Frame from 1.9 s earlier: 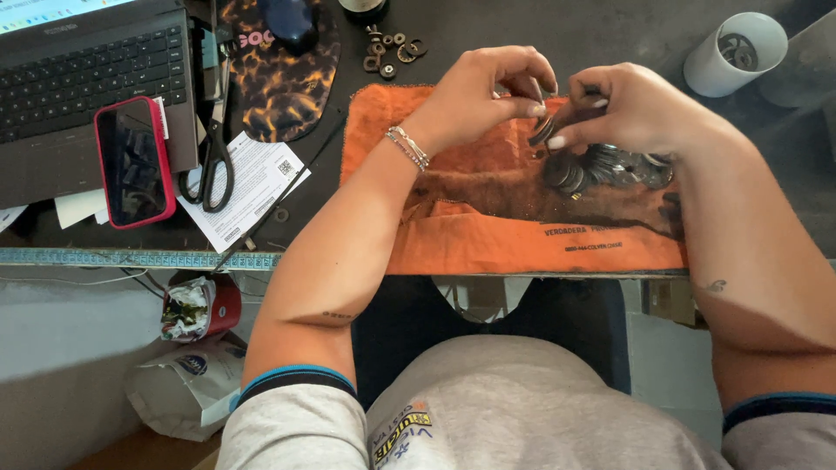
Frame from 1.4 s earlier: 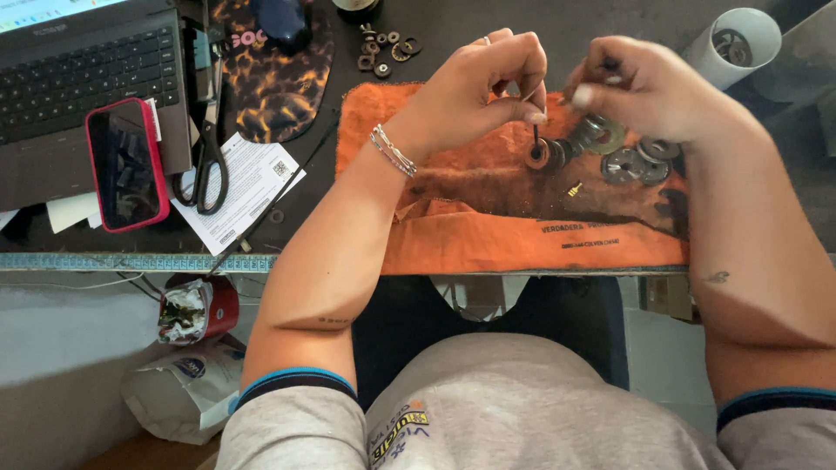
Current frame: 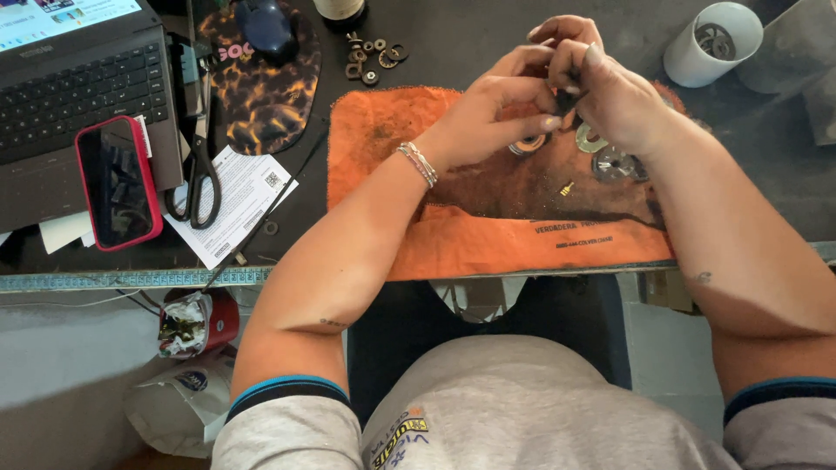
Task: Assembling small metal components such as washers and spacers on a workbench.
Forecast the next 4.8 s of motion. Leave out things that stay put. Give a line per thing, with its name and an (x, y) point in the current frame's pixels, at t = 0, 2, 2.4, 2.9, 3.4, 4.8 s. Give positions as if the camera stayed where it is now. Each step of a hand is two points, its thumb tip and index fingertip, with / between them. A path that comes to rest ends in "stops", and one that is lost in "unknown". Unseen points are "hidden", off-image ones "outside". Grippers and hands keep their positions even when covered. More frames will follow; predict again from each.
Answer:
metal washers threaded on a black zip tie: (530, 141) (511, 129) (513, 125) (509, 133) (511, 135) (523, 127)
left hand: (557, 125)/(548, 130) (530, 96)/(518, 100) (532, 99)/(515, 106) (531, 106)/(524, 107) (533, 108)/(521, 112) (527, 93)/(506, 117)

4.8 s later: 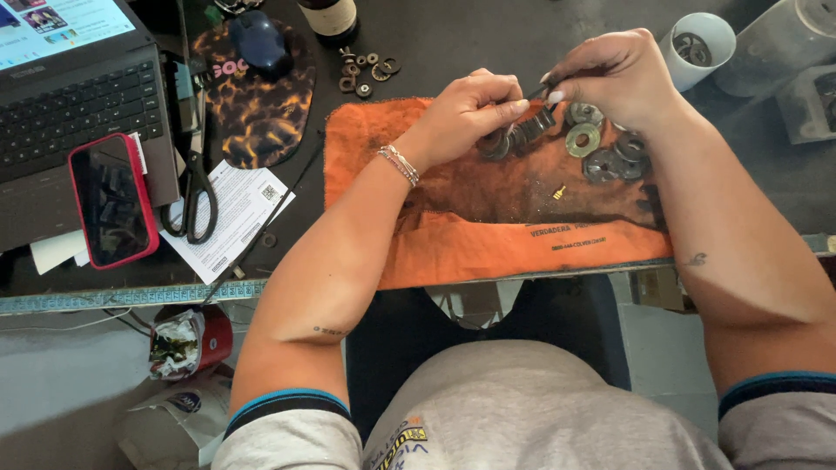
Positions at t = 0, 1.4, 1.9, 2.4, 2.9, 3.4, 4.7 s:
left hand: (523, 102)/(503, 125) (527, 92)/(513, 114) (526, 92)/(512, 114) (526, 100)/(506, 118) (520, 96)/(532, 114) stops
right hand: (549, 96)/(551, 79) (543, 87)/(547, 72) (560, 79)/(559, 57) (577, 75)/(571, 70) (575, 71)/(573, 63) (567, 74)/(570, 64) (551, 93)/(547, 86)

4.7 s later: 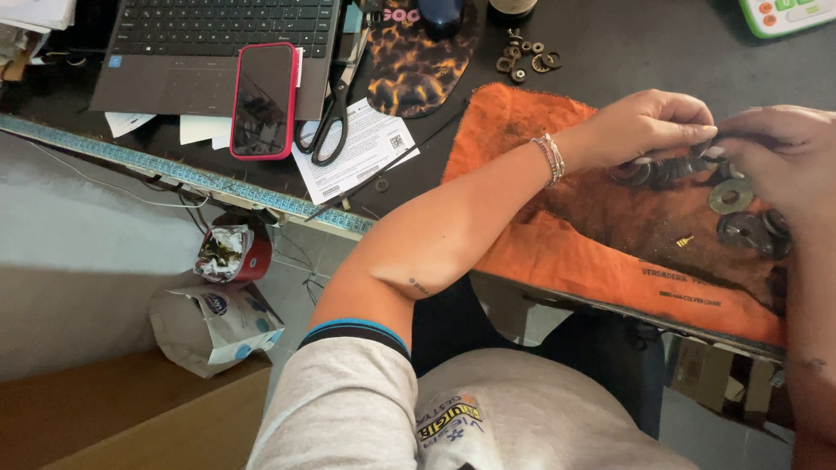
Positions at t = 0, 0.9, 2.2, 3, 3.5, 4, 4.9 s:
right hand: (714, 139)/(712, 131) (724, 135)/(731, 119) (723, 135)/(732, 122) (714, 137)/(722, 130) (739, 130)/(741, 115) (731, 137)/(734, 124) (726, 142)/(730, 132)

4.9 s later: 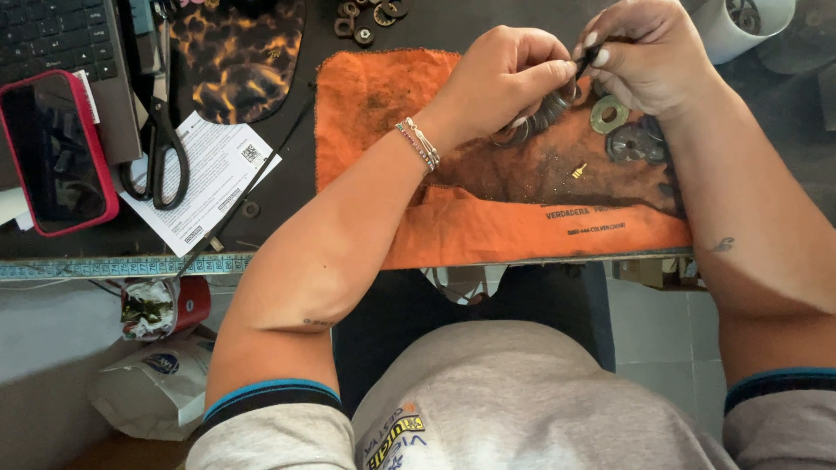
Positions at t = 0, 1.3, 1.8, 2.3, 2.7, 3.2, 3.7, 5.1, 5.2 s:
right hand: (588, 58)/(590, 47) (585, 54)/(589, 39) (593, 46)/(592, 30) (593, 49)/(591, 33) (586, 53)/(588, 37) (573, 69)/(576, 53) (574, 71)/(572, 43) (568, 74)/(576, 54) (565, 73)/(574, 58)

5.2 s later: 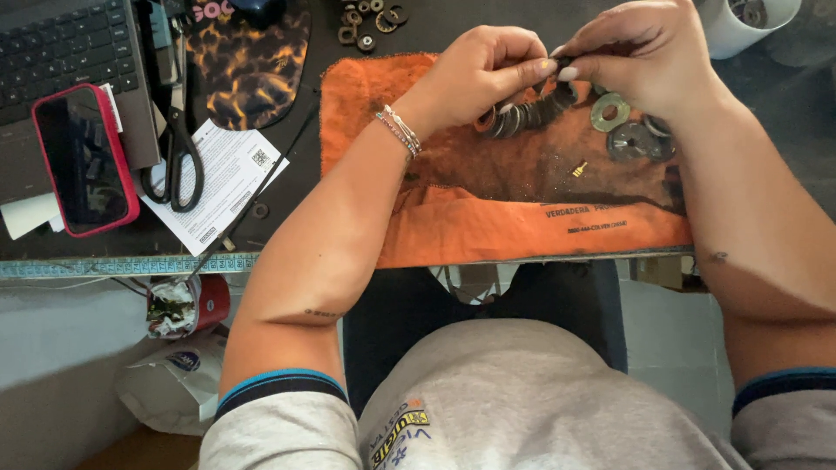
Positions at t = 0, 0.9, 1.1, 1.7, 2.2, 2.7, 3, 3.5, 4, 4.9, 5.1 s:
metal washers threaded on a black zip tie: (529, 114) (521, 115) (523, 114) (526, 111) (529, 106) (537, 56) (522, 49) (540, 50) (533, 52) (542, 41) (538, 89)
left hand: (556, 68)/(539, 90) (554, 67)/(540, 82) (554, 73)/(534, 81) (535, 56)/(530, 53) (539, 43)/(540, 32) (519, 46)/(530, 2) (516, 65)/outside (509, 85)/outside (515, 18)/(506, 17) (488, 9)/outside (503, 30)/(519, 19)
right hand: (560, 72)/(569, 57) (558, 90)/(548, 38) (563, 87)/(547, 37) (560, 61)/(560, 39) (560, 45)/(568, 33) (568, 36)/(578, 11) (570, 46)/(575, 7) (585, 10)/outside (584, 11)/(590, 1) outside/(620, 16) (571, 24)/(588, 16)

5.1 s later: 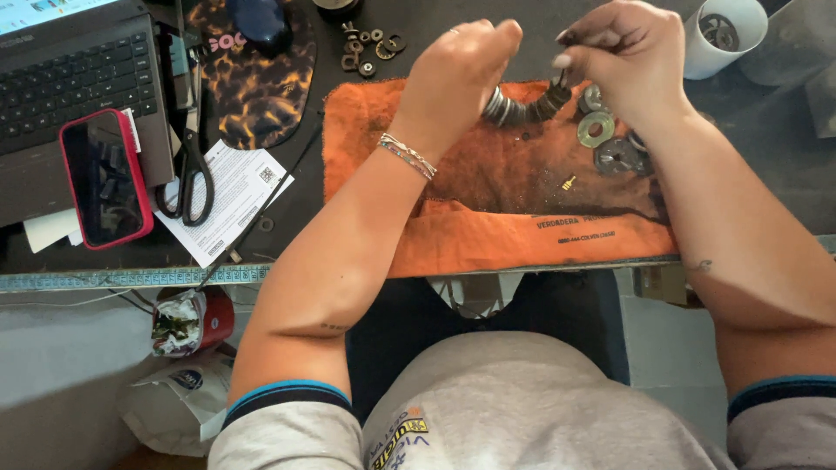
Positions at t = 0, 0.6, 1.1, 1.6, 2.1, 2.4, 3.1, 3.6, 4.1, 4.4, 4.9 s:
metal washers threaded on a black zip tie: (526, 108) (531, 102) (533, 103) (534, 105) (535, 106) (534, 105) (518, 101) (517, 86) (494, 71) (489, 71) (434, 47)
left hand: (492, 56)/(505, 46) (483, 69)/(519, 57) (484, 70)/(518, 61) (501, 66)/(521, 59) (515, 62)/(523, 54) (529, 64)/(523, 50) (514, 76)/(503, 22) (509, 120)/(523, 37) (482, 11)/(466, 6) (467, 6)/(476, 33) outside
right hand: (555, 49)/(569, 42) (555, 48)/(562, 38) (550, 48)/(562, 40) (541, 60)/(554, 50) (542, 64)/(553, 54) (545, 60)/(555, 48) (551, 79)/(552, 43) (543, 106)/(549, 50) (540, 70)/(544, 41) stops

